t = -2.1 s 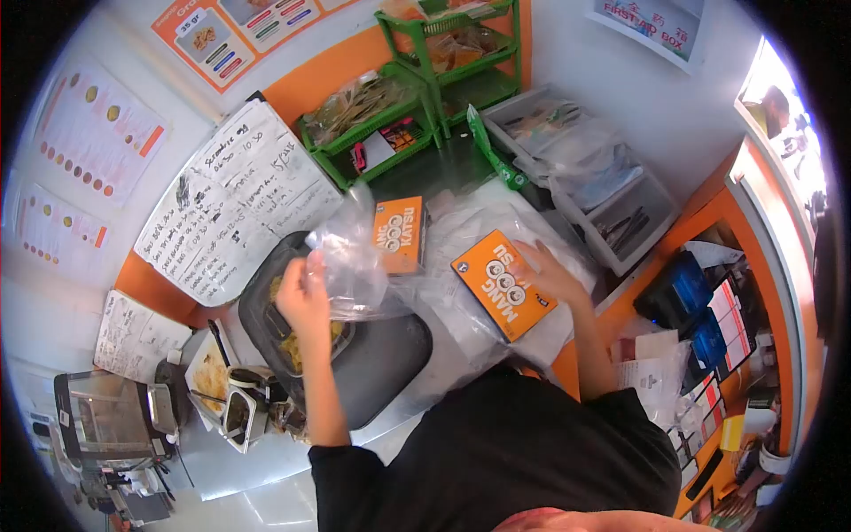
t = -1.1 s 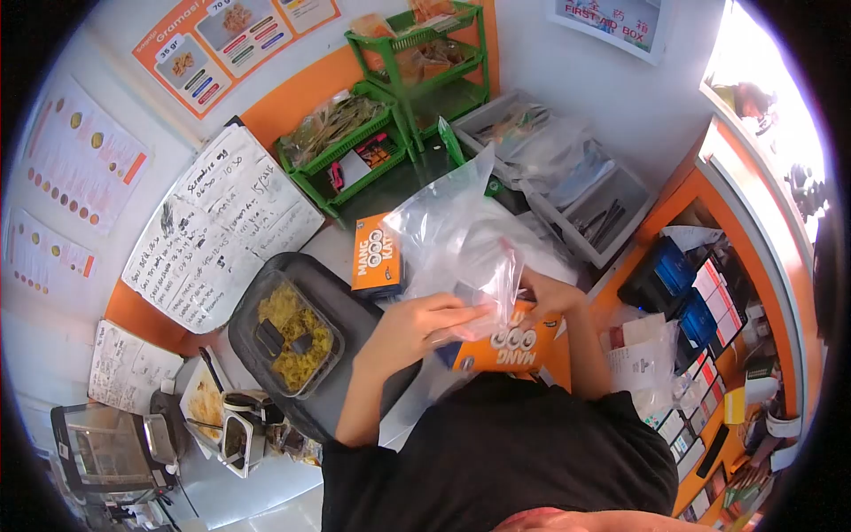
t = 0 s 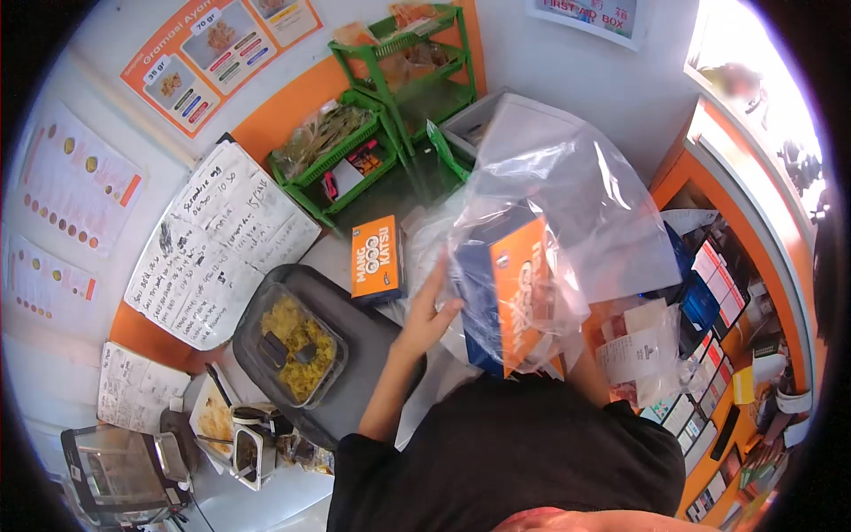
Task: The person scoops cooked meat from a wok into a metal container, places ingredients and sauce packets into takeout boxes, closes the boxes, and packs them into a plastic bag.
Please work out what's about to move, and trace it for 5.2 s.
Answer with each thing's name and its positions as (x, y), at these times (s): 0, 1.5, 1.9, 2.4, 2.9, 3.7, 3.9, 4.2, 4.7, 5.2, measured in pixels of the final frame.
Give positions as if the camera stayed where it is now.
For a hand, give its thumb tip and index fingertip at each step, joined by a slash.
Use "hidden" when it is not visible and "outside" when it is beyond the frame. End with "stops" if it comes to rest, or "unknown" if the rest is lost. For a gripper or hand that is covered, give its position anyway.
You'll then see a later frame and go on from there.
orange Mang Katsu takeout box: (508, 293) (487, 254) (487, 254) (487, 254) (487, 254) (487, 254) (487, 254) (487, 254) hidden hidden
orange Mang Katsu takeout box: (376, 259) (378, 254) (384, 256) (510, 269) (470, 238) (508, 225) (509, 224) (497, 235) (479, 265) (468, 280)
clear plastic bag: (552, 233) (482, 256) (497, 253) (501, 240) (496, 239) (505, 244) (501, 251) (490, 263) (483, 269) (495, 271)
left hand: (463, 296)/(456, 270) (410, 276)/(373, 242) (386, 253)/(367, 241) (505, 284)/(499, 240) (486, 267)/(461, 218) (480, 266)/(472, 252) (478, 287)/(476, 278) (504, 331)/(501, 325) (487, 338)/(457, 318) (335, 254)/(330, 251)
right hand: (534, 290)/(536, 263) (512, 262)/(511, 242) (518, 213)/(502, 199) (535, 177)/(500, 183) (514, 207)/(516, 200) (520, 263)/(521, 231) (519, 268)/(516, 236) (504, 283)/(499, 257) (518, 230)/(516, 207) (597, 229)/(589, 217)

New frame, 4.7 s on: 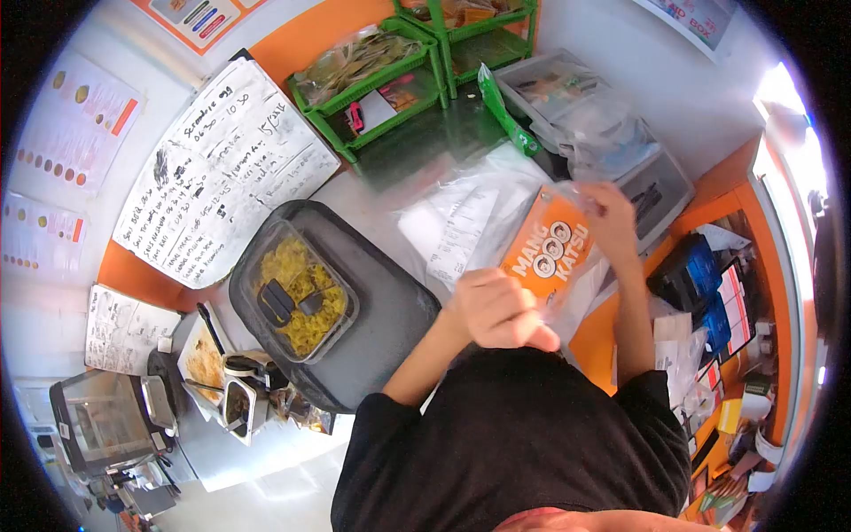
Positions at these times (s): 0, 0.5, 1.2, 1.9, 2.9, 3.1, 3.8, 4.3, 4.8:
orange Mang Katsu takeout box: (548, 249) (534, 269) (536, 272) (537, 277) (575, 282) (575, 282) (548, 284) (539, 275) (542, 266)
clear plastic bag: (548, 253) (561, 257) (552, 254) (552, 259) (577, 269) (601, 265) (556, 260) (543, 264) (559, 257)
plastic-wrapped cutlery packet: hidden hidden (324, 75) (310, 72) (614, 221) (514, 290) hidden hidden hidden
left hand: (554, 342)/(531, 317) (368, 202)/(362, 196) (311, 88)/(305, 83) (304, 37)/(299, 43) (564, 256)/(571, 222) (556, 261)/(559, 252) (524, 332)/(505, 264) (483, 291)/(491, 283) (489, 258)/(488, 249)
right hand: (579, 211)/(583, 186) (679, 246)/(669, 228) (638, 221)/(630, 213) (639, 228)/(632, 220) (635, 263)/(633, 249) (537, 278)/(521, 264) (532, 232)/(541, 228) (631, 238)/(639, 226) (585, 315)/(609, 237)

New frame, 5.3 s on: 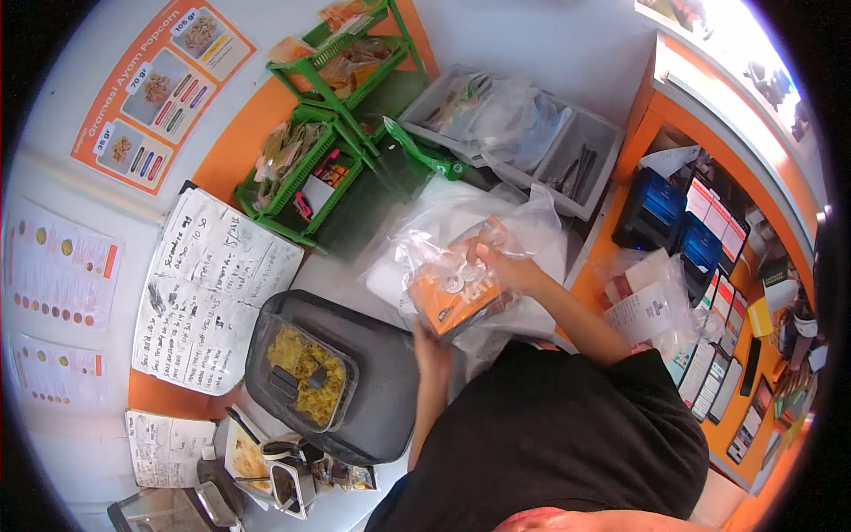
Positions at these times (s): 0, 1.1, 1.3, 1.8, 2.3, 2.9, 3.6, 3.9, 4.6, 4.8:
orange Mang Katsu takeout box: (461, 282) (471, 288) (460, 297) (432, 372) (465, 346) (455, 297) (461, 289) stops
clear plastic bag: (468, 266) (457, 282) (459, 284) (407, 332) (443, 331) (456, 289) (457, 282) stops
left hand: (416, 315)/(430, 307) (464, 307)/(450, 294) (473, 333)/(426, 296) (382, 316)/(371, 281) (413, 346)/(428, 299) (465, 258)/(461, 250) (456, 256)/(460, 259) (457, 255)/(459, 254) (452, 261)/(443, 262) (450, 259)/(442, 253)
right hand: (470, 256)/(473, 257) (455, 325)/(440, 293) (449, 269)/(442, 271) (389, 293)/(370, 273) (438, 290)/(421, 283) (460, 285)/(460, 271) (416, 352)/(412, 343) (424, 359)/(415, 349) (491, 256)/(489, 246) (472, 261)/(471, 252)

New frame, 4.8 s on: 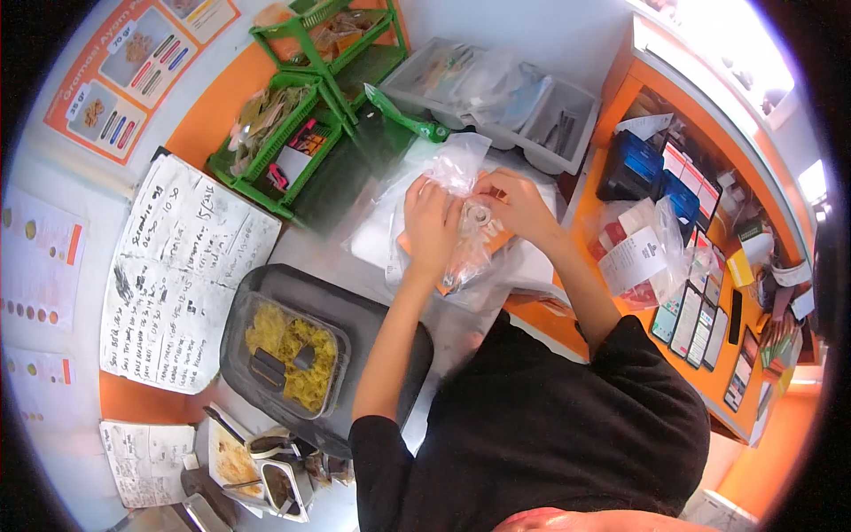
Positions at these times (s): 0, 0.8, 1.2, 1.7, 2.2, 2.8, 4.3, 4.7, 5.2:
orange Mang Katsu takeout box: (463, 233) (463, 233) (463, 233) (463, 233) (463, 233) (463, 233) (449, 245) (457, 242) (457, 242)
clear plastic bag: (463, 217) (458, 227) (459, 228) (460, 227) (463, 232) (456, 241) (451, 243) (457, 237) (457, 237)
white paper receipt: (396, 249) (396, 249) (396, 249) (396, 249) (396, 249) (396, 249) hidden (303, 278) (332, 464)
left hand: (456, 201)/(448, 195) (449, 199)/(440, 200) (454, 201)/(453, 204) (457, 208)/(459, 206) (460, 217)/(456, 205) (457, 213)/(450, 204) (413, 234)/(406, 237) (292, 307)/(287, 300) (318, 478)/(317, 462)
right hand: (481, 200)/(480, 190) (448, 227)/(442, 217) (468, 213)/(465, 209) (466, 209)/(465, 212) (476, 207)/(476, 199) (482, 195)/(483, 191) (494, 214)/(491, 203) (479, 212)/(481, 194) (281, 448)/(281, 442)

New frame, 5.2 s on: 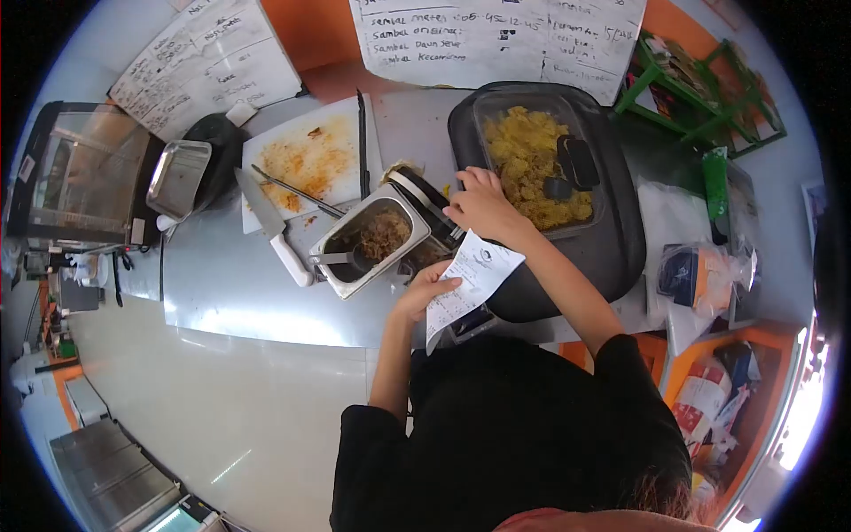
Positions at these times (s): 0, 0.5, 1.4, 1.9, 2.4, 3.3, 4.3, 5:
clear plastic bag: (705, 278) (705, 278) (705, 278) (705, 278) (705, 278) (705, 278) (705, 278) (735, 275)
white paper receipt: (468, 281) (476, 273) (501, 270) (502, 270) (510, 272) (486, 293) (664, 271) (704, 285)
strip of clear tape: hidden (433, 197) (521, 307) (527, 291) (533, 301) (512, 296) (689, 282) hidden
left hand: (462, 280)/(470, 265) (472, 247)/(481, 256) (467, 237)/(482, 232) (472, 237)/(480, 241) (476, 239)/(476, 229) (456, 248)/(462, 247) (699, 238)/(694, 242) (746, 278)/(742, 266)
right hand: (453, 213)/(457, 208) (448, 197)/(454, 198) (535, 314)/(540, 322) (540, 293)/(544, 304) (550, 308)/(552, 318) (535, 339)/(533, 339) (684, 315)/(688, 312) (734, 284)/(738, 279)

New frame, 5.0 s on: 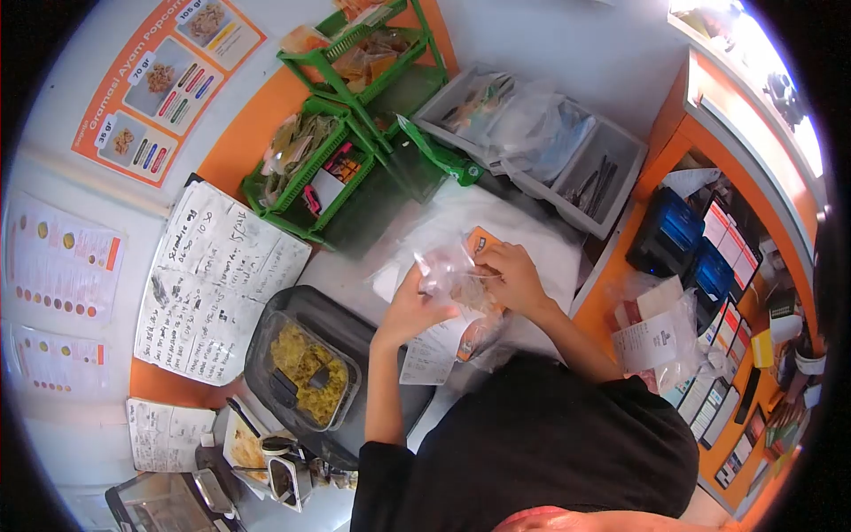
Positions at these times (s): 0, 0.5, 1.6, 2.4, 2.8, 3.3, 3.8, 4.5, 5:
clear plastic bag: (459, 282) (456, 284) (492, 309) (491, 306) hidden hidden hidden hidden hidden
white paper receipt: (433, 346) (452, 342) (452, 342) (452, 342) hidden hidden hidden hidden hidden
left hand: (452, 287)/(448, 270) (450, 272)/(448, 289) (476, 311)/(473, 299) (482, 314)/(474, 301) (474, 314)/(471, 296) (409, 516)/(396, 515) outside outside outside
right hand: (481, 277)/(478, 268) (468, 281)/(470, 272) (479, 308)/(489, 300) (470, 307)/(477, 300) (495, 297)/(495, 272) (310, 446)/(292, 387) outside outside outside

